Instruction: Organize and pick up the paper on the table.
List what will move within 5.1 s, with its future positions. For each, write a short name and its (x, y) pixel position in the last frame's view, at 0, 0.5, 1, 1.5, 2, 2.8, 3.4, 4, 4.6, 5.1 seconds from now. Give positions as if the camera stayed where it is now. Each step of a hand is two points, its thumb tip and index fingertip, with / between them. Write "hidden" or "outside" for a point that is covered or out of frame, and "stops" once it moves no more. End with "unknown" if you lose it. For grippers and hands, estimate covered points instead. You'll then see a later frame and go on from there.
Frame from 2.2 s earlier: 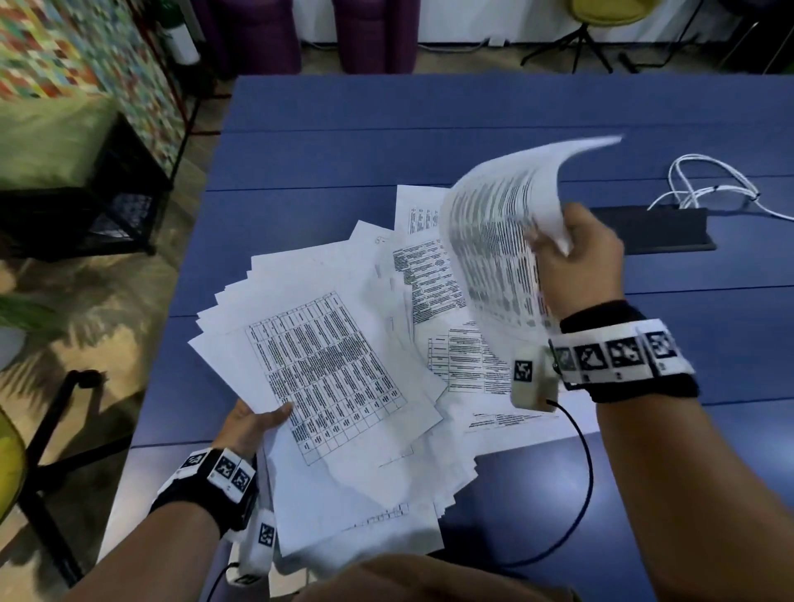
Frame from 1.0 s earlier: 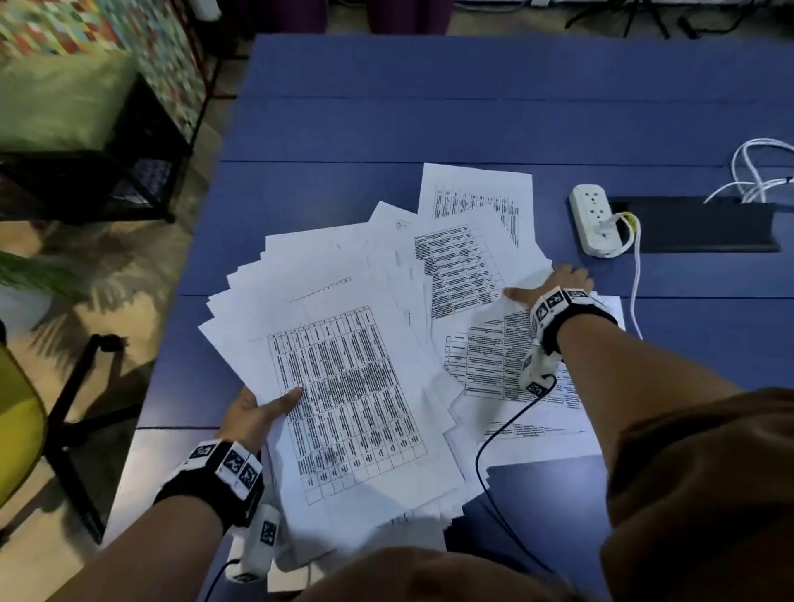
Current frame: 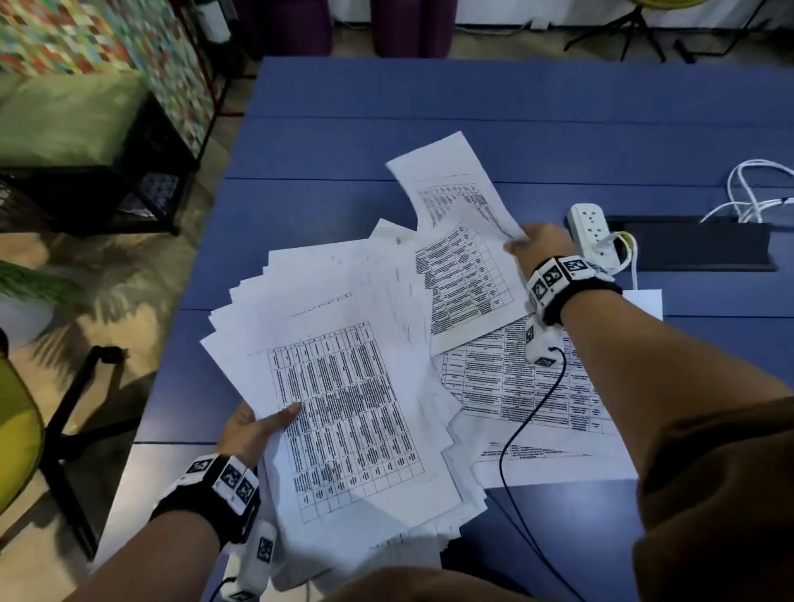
stack of printed papers: (341, 403) (342, 407) (341, 408) (303, 419) (331, 441) (335, 410) (327, 396) (299, 391) (281, 388) (277, 387)
few printed sheets: (462, 248) (467, 217) (443, 81) (335, 396) (266, 380) (315, 428) (317, 411) (289, 402) (273, 382) (258, 364)
few printed sheets: hidden hidden hidden hidden hidden (519, 375) (522, 373) (489, 360) (435, 313) (441, 314)
left hand: (300, 405)/(288, 389) (300, 405)/(282, 384) (297, 394)/(265, 390) (273, 375)/(303, 391) (302, 412)/(283, 392) (303, 391)/(274, 391) (293, 405)/(273, 393) (260, 415)/(249, 417) (233, 410)/(221, 427) (237, 411)/(232, 405)
right hand: (508, 245)/(512, 242) (574, 157)/(556, 150) (637, 30)/(630, 23) (429, 295)/(440, 293) (352, 251)/(352, 256) (379, 375)/(415, 337) (455, 362)/(469, 312) (492, 362)/(516, 307) (412, 277)/(403, 262) (458, 275)/(520, 239)

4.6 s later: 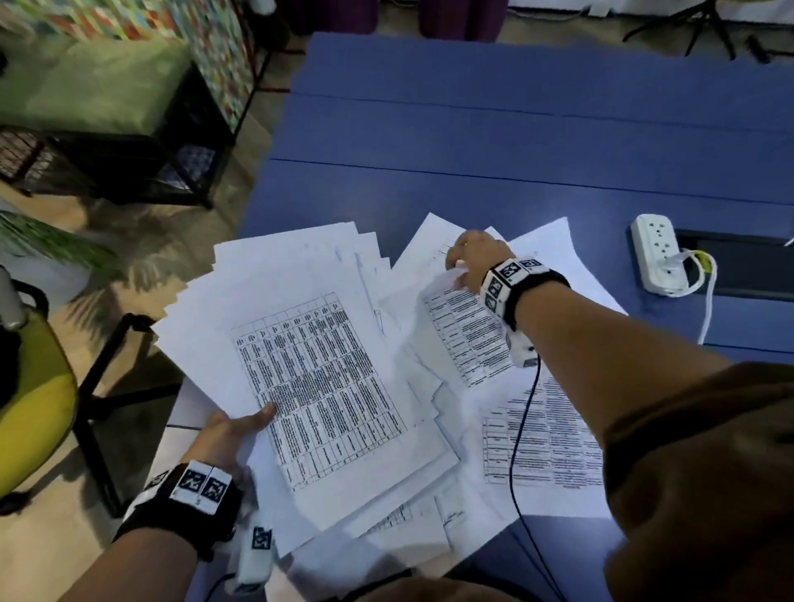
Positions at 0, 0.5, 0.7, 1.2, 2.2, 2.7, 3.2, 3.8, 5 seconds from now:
stack of printed papers: (313, 382) (311, 383) (315, 377) (330, 390) (340, 390) (355, 415) (355, 399) (363, 389) (364, 391)
few printed sheets: (319, 389) (315, 392) (315, 392) (333, 400) (341, 396) (362, 416) hidden hidden hidden
few printed sheets: (484, 323) (486, 322) (476, 319) (475, 320) (525, 231) (424, 299) (358, 408) (363, 390) (361, 395)
few printed sheets: (546, 441) (546, 441) (546, 441) (546, 441) (546, 441) (546, 441) (546, 441) (575, 420) (582, 403)
left hand: (265, 402)/(250, 415) (270, 404)/(265, 398) (272, 401)/(266, 402) (291, 403)/(286, 400) (301, 399)/(289, 401) (292, 384)/(308, 406) (331, 396)/(299, 396) (331, 387)/(290, 371) (328, 393)/(281, 371)
right hand: (458, 280)/(449, 263) (507, 282)/(577, 248) (486, 293)/(551, 265) (482, 309)/(548, 272) (603, 159)/(602, 163) (552, 329)/(556, 301) (422, 462)/(438, 447) (595, 390)/(642, 326) (613, 349)/(636, 331)

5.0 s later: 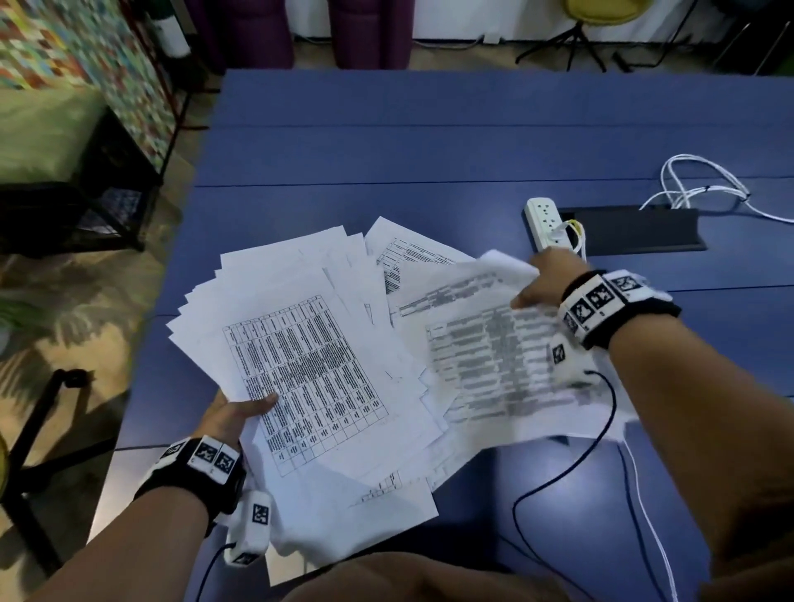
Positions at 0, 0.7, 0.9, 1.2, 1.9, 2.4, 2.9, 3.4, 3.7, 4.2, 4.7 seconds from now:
stack of printed papers: (313, 385) (300, 407) (307, 403) (312, 399) (314, 391) (313, 395) (316, 402) (283, 401) stops
few printed sheets: (496, 354) (347, 350) (310, 403) (313, 393) (314, 391) (312, 392) hidden hidden hidden hidden hidden
printed sheet: (412, 254) (412, 254) (412, 254) (412, 254) (437, 290) (430, 195) (286, 349) (263, 367) (273, 377) stops
printed sheet: hidden (491, 378) (491, 378) (491, 378) (491, 378) (491, 378) (491, 378) (458, 381) (449, 376) (448, 375) (449, 331)
left hand: (277, 389)/(230, 380) (218, 367)/(258, 380) (264, 379)/(238, 381) (274, 384)/(240, 381) (273, 381)/(237, 377) (247, 362)/(228, 376) (257, 366)/(238, 379) (245, 415)/(224, 396) (241, 425)/(226, 402) (238, 414)/(231, 399) (238, 410)/(230, 399)
right hand: (512, 303)/(528, 287) (402, 341)/(418, 322) (372, 393)/(420, 352) (410, 369)/(404, 371) (473, 321)/(500, 281) (510, 232)/(513, 221) (367, 408)/(375, 373) (460, 374)/(448, 296) (442, 361)/(442, 309) (437, 364)/(437, 308) (452, 288)/(455, 269)

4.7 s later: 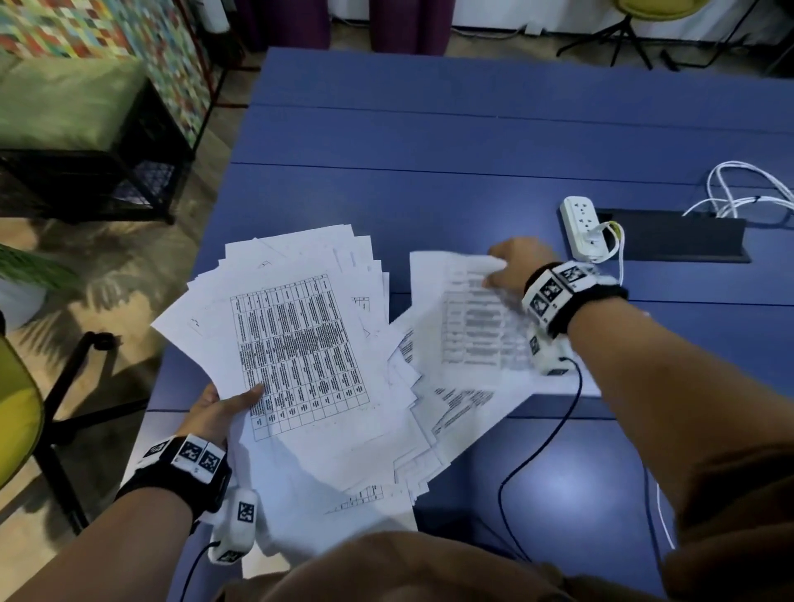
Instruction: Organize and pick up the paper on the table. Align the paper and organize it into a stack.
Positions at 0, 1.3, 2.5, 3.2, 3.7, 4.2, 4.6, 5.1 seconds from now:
stack of printed papers: (304, 379) (360, 378) (379, 381) (380, 412) (371, 376) (382, 366) (390, 339) (446, 90)
printed sheet: (300, 354) (311, 299) hidden hidden hidden hidden hidden hidden
printed sheet: (486, 323) (407, 370) (377, 401) (381, 462) hidden hidden hidden hidden
printed sheet: (465, 410) (465, 410) hidden (393, 270) (389, 384) (396, 381) (396, 372) hidden
left hand: (265, 384)/(256, 373) (300, 359)/(287, 370) (338, 373)/(306, 351) (287, 336)/(306, 361) (294, 334)/(315, 349) (343, 370)/(325, 351) (362, 347)/(343, 323) (363, 218)/(363, 186)
right hand: (484, 281)/(488, 263) (461, 309)/(475, 305) (447, 309)/(462, 317) (523, 323)/(499, 311) (447, 362)/(475, 342) (431, 342)/(468, 332) (434, 355)/(471, 330) (491, 210)/(519, 246)

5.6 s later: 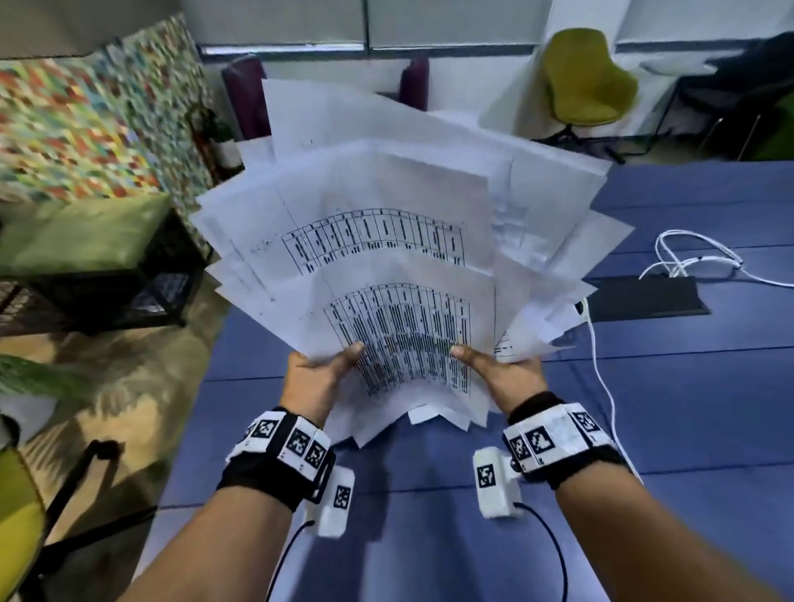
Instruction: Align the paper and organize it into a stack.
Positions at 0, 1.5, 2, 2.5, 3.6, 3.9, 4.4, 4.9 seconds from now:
stack of printed papers: (403, 267) (401, 458) (358, 429) (400, 436) (391, 432) (389, 431) (397, 428) (398, 431)
left hand: (363, 340)/(354, 345) (364, 471)/(343, 450) (355, 469)/(324, 486) (282, 403)/(259, 408) (287, 403)/(239, 415) (302, 410)/(251, 416) (315, 403)/(266, 417) (324, 414)/(259, 423)
right hand: (454, 347)/(472, 342) (464, 451)/(479, 449) (480, 478)/(481, 488) (516, 453)/(533, 445) (518, 394)/(534, 404) (498, 402)/(524, 386) (506, 397)/(529, 391) (499, 393)/(519, 397)

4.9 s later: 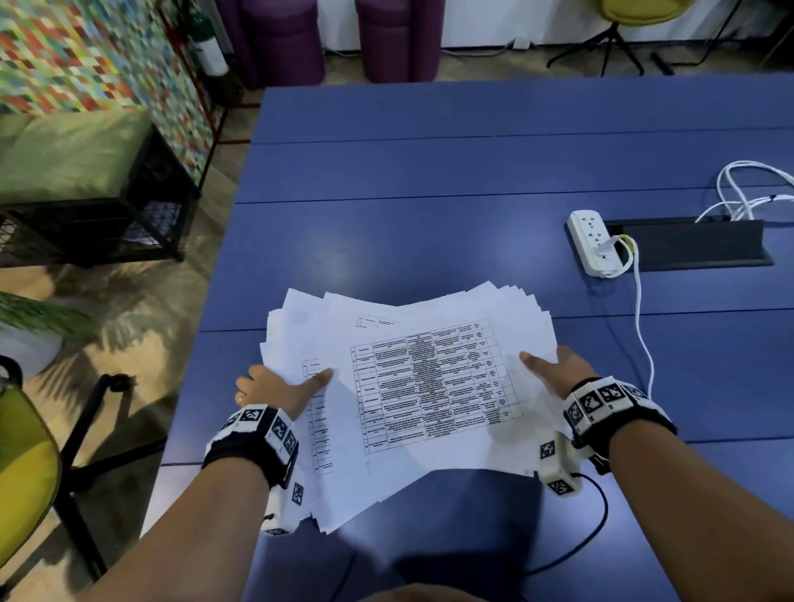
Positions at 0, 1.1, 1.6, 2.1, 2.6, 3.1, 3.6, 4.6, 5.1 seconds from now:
stack of printed papers: (412, 391) (420, 405) (435, 397) (438, 311) (434, 296) (430, 313) (437, 345) (423, 380) (426, 377)
left hand: (331, 372)/(261, 379) (320, 396)/(305, 379) (317, 408)/(306, 407) (315, 347)/(302, 323) (289, 323)/(273, 297) (311, 345)/(294, 299) (309, 309)/(311, 284) (305, 363)/(275, 365) (333, 371)/(284, 355)
right hand: (526, 354)/(546, 356) (530, 399)/(542, 392) (553, 388)/(570, 393) (562, 350)/(565, 340) (563, 344)/(569, 330) (567, 358)/(568, 323) (566, 326)/(564, 326) (544, 341)/(573, 348) (489, 366)/(502, 308)

